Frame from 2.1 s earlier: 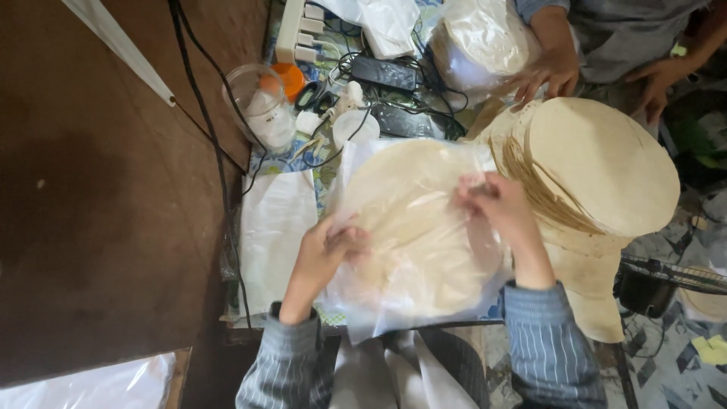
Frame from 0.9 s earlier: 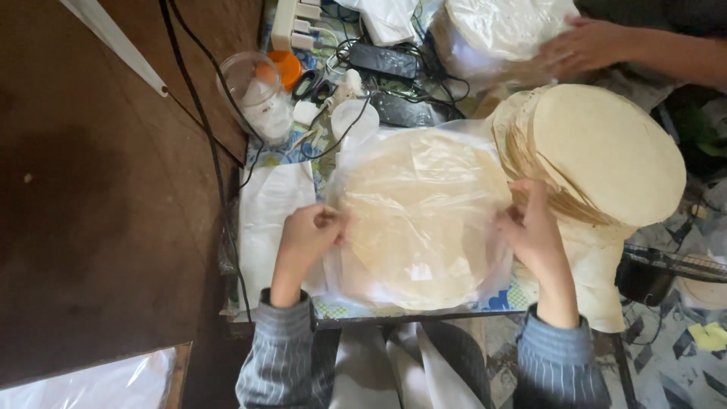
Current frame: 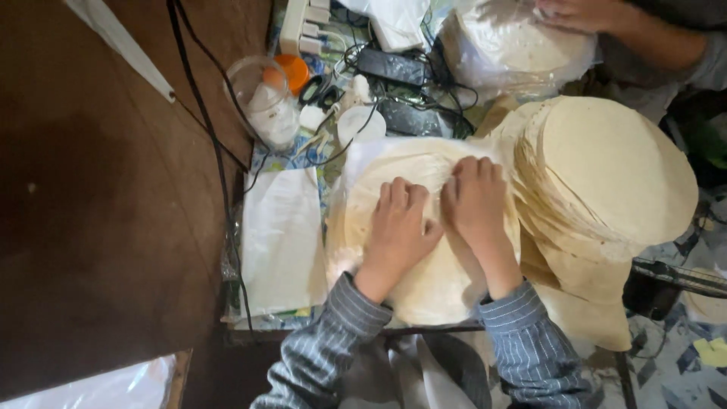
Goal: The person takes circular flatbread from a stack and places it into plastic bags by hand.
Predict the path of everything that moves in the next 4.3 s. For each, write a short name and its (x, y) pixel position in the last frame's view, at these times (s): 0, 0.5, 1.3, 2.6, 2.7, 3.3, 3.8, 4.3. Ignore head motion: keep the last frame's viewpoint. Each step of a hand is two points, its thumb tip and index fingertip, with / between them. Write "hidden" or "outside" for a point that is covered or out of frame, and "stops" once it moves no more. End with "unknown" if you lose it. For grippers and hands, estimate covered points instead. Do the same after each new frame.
left hand: (430, 221)/(423, 196) (419, 184)/(380, 156) (405, 176)/(400, 174) (425, 196)/(404, 153) stops
right hand: (451, 185)/(454, 174) (452, 186)/(477, 153) (566, 170)/(575, 156) (562, 178)/(569, 170) (559, 183)/(567, 169) (592, 167)/(602, 148) (582, 168)/(600, 161) (628, 162)/(633, 156)

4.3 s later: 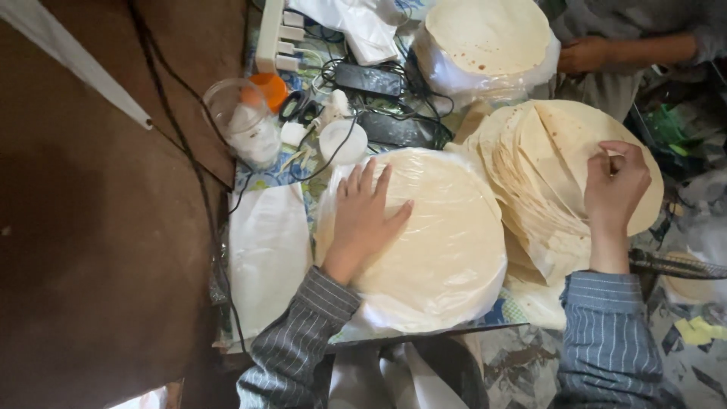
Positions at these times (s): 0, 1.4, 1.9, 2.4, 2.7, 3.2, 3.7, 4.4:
round flatbread: (602, 166) (621, 172) (597, 238) (548, 373) (415, 253) (415, 226) (418, 230) (409, 234)
left hand: (410, 204)/(385, 166) (409, 204)/(385, 166) (410, 202)/(398, 167) (414, 334)/(425, 292) (332, 207)/(352, 209) (345, 198)/(313, 165) (351, 259)/(308, 210) (461, 215)/(451, 180)

